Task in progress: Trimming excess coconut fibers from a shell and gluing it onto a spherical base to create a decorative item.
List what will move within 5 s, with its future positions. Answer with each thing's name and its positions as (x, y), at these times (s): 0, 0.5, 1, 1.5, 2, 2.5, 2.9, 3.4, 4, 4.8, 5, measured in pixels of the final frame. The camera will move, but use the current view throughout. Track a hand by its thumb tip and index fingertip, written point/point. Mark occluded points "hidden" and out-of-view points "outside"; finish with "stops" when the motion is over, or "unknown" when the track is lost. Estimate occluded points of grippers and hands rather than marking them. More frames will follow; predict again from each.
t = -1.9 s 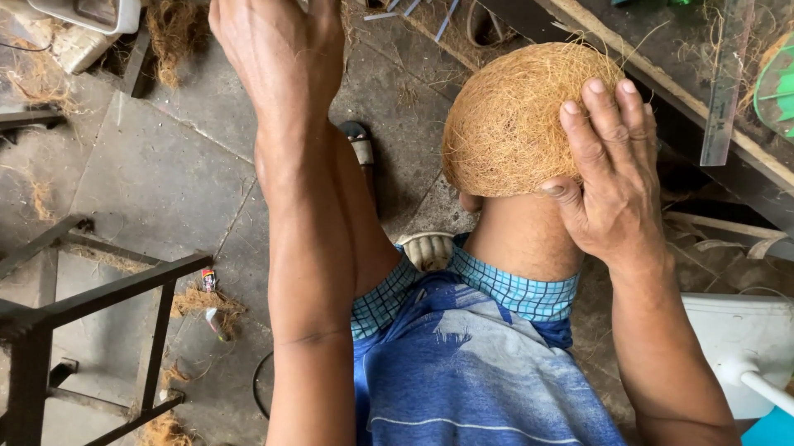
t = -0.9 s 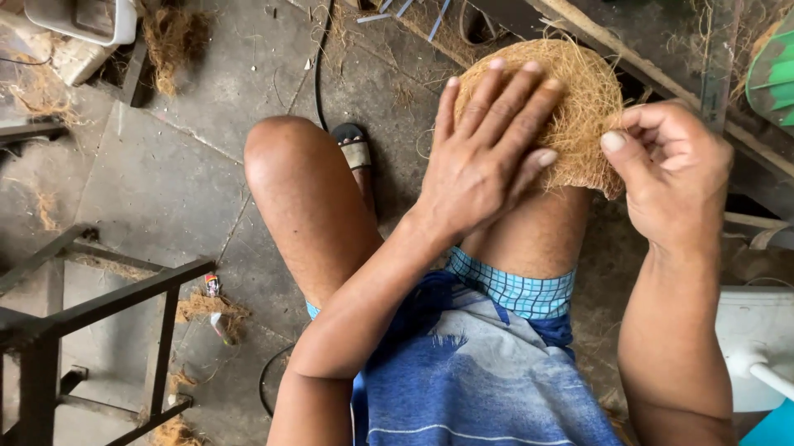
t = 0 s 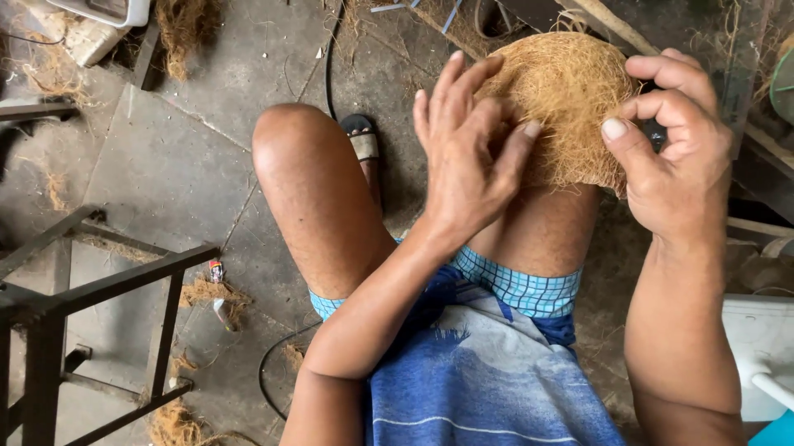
fiber-covered coconut shell dome: (555, 110) (548, 111) (557, 113) (549, 111) (537, 111) (543, 112) (540, 112) (538, 112) (543, 113) stops
left hand: (533, 132)/(516, 134) (605, 144)/(601, 55) (577, 120)/(583, 54) (600, 165)/(616, 86) (521, 230)/(495, 225) (503, 145)/(496, 124) (490, 139)/(485, 133) (466, 142)/(460, 131) (602, 163)/(602, 81) (585, 128)/(573, 129) (581, 123)/(576, 115)
right hand: (610, 121)/(617, 119) (641, 105)/(629, 114) (679, 115)/(689, 98) (650, 139)/(647, 131) (536, 160)/(560, 158) (534, 166)/(562, 103) (528, 172)/(532, 97) (530, 174)/(533, 95) (643, 139)/(662, 80) (598, 133)/(604, 129) (608, 122)/(612, 118)

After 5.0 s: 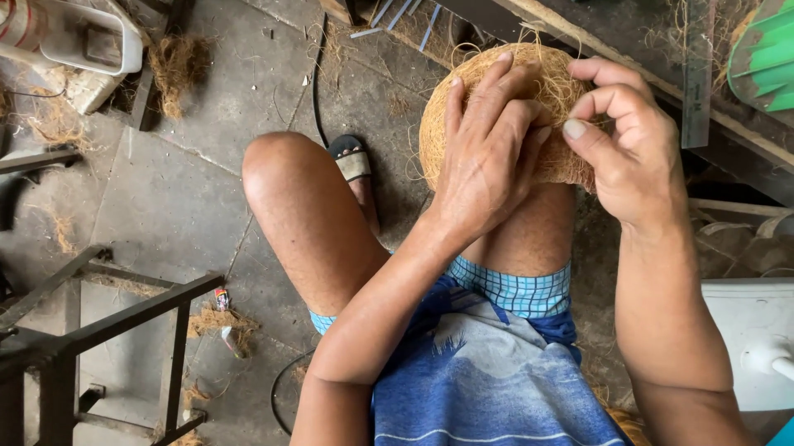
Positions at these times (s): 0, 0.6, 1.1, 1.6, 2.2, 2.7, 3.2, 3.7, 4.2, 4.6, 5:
fiber-covered coconut shell dome: (514, 118) (513, 119) (513, 120) (514, 122) (514, 122) (514, 122) (507, 121) (501, 122) stops
left hand: (543, 126)/(539, 120) (527, 129)/(525, 114) (537, 130)/(526, 55) (421, 143)/(405, 96) (499, 186)/(496, 181) (416, 190)/(408, 185) (383, 189)/(382, 174) (410, 183)/(400, 159) (425, 144)/(426, 133) (399, 148)/(406, 147) (435, 142)/(444, 106)
right hand: (569, 123)/(573, 119) (581, 119)/(580, 117) (553, 136)/(556, 62) (675, 127)/(662, 105) (619, 129)/(624, 130) (611, 135)/(611, 107) (548, 158)/(551, 102) (532, 150)/(531, 90) (497, 164)/(486, 95) stops

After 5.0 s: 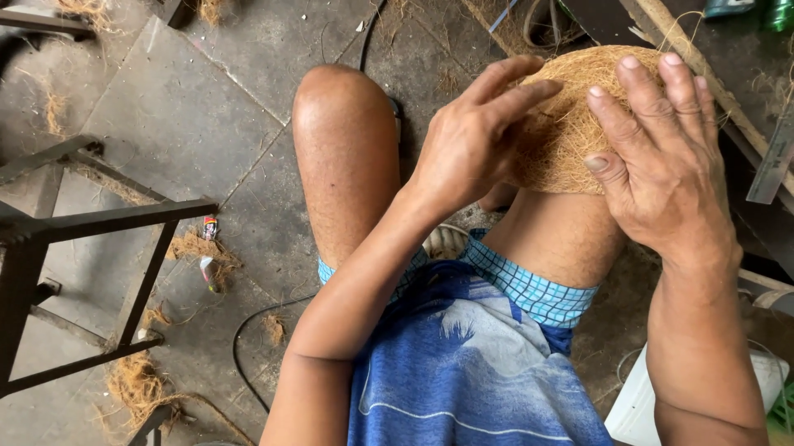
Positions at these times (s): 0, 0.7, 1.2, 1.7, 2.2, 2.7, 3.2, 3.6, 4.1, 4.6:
fiber-covered coconut shell dome: (592, 120) (589, 121) (591, 122) (592, 120) (588, 119) (604, 122) (631, 117) (628, 115) (643, 107) (632, 114)
left hand: (527, 121)/(554, 85) (506, 118)/(506, 109) (552, 140)/(550, 127) (539, 135)/(535, 132) (439, 122)/(443, 119) (606, 153)/(599, 70) (517, 154)/(494, 91) (637, 139)/(632, 127) (614, 117)/(625, 78) (630, 138)/(629, 61)
right hand: (591, 161)/(591, 93) (590, 161)/(592, 93) (591, 157)/(593, 91) (588, 158)/(594, 91) (589, 159)/(594, 92) (652, 151)/(659, 87) (787, 155)/(761, 102) (685, 169)/(686, 99) (706, 194)/(722, 95) (665, 139)/(669, 121)

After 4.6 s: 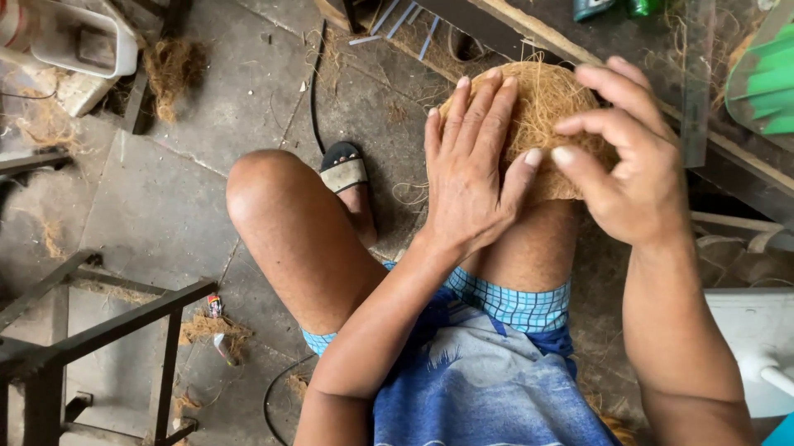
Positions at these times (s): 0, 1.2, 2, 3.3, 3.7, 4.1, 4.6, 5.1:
fiber-covered coconut shell dome: (527, 133) (513, 140) (530, 135) (544, 168) stops
tuft of loose coconut fibers: hidden hidden hidden hidden hidden outside (557, 183) (539, 151)
left hand: (535, 153)/(513, 85) (407, 146)/(389, 91) (479, 200)/(438, 114) unknown
right hand: (569, 145)/(568, 128) (684, 133)/(657, 77) (641, 166)/(623, 122) unknown

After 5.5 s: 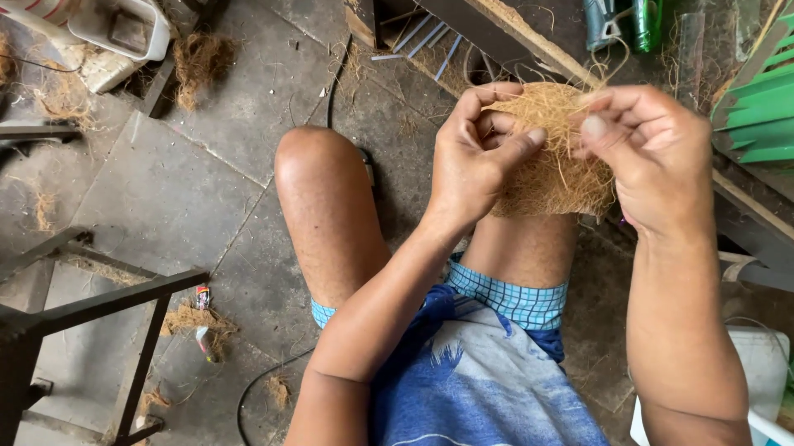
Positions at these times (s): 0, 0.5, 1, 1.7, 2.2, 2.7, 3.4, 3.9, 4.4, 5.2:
fiber-covered coconut shell dome: (552, 180) (552, 180) (552, 180) (530, 148) (535, 147) (535, 148) (560, 148) (546, 146) (538, 147) (545, 147)
tuft of loose coconut fibers: (556, 128) (575, 140) (566, 149) (555, 155) (557, 154) (574, 155) (591, 150) hidden hidden hidden
left hand: (542, 134)/(519, 91) (548, 133)/(542, 96) (513, 142)/(511, 131) (538, 157)/(521, 127) (507, 148)/(502, 143) (549, 175)/(540, 114) (547, 140)/(560, 86) (523, 168)/(525, 156) (518, 156)/(516, 148) (545, 188)/(551, 122)
right hand: (579, 122)/(582, 105) (580, 127)/(588, 117) (586, 139)/(577, 128) (569, 151)/(572, 140) (584, 152)/(598, 134) (585, 155)/(599, 134) (697, 176)/(724, 145) (562, 203)/(569, 138) (542, 217)/(541, 150) (620, 205)/(638, 142)

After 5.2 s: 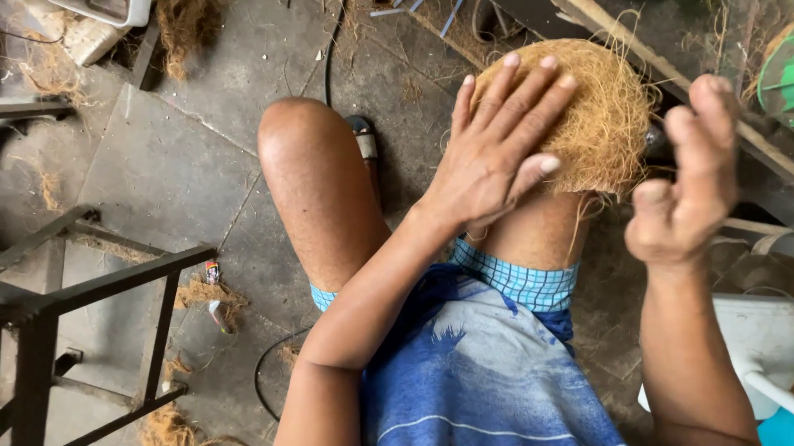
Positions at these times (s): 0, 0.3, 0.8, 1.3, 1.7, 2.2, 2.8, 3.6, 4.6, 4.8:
fiber-covered coconut shell dome: (558, 118) (562, 117) (562, 117) (552, 119) (556, 122) (563, 120) (556, 120) (542, 115) stops
left hand: (557, 166)/(567, 87) (469, 94)/(474, 64) (492, 119)/(491, 113) (394, 78)/(407, 34) (591, 160)/(607, 85) (622, 152)/(637, 88) (547, 97)/(564, 37) (534, 109)/(529, 111) (539, 151)/(546, 142) (530, 153)/(528, 153)
right hand: (643, 187)/(670, 112) (636, 182)/(664, 122) (538, 197)/(544, 112) (560, 195)/(571, 113) (613, 195)/(660, 151) (651, 124)/(661, 119) (590, 190)/(619, 111) (557, 165)/(557, 97) (592, 146)/(582, 93) (586, 140)/(582, 78)

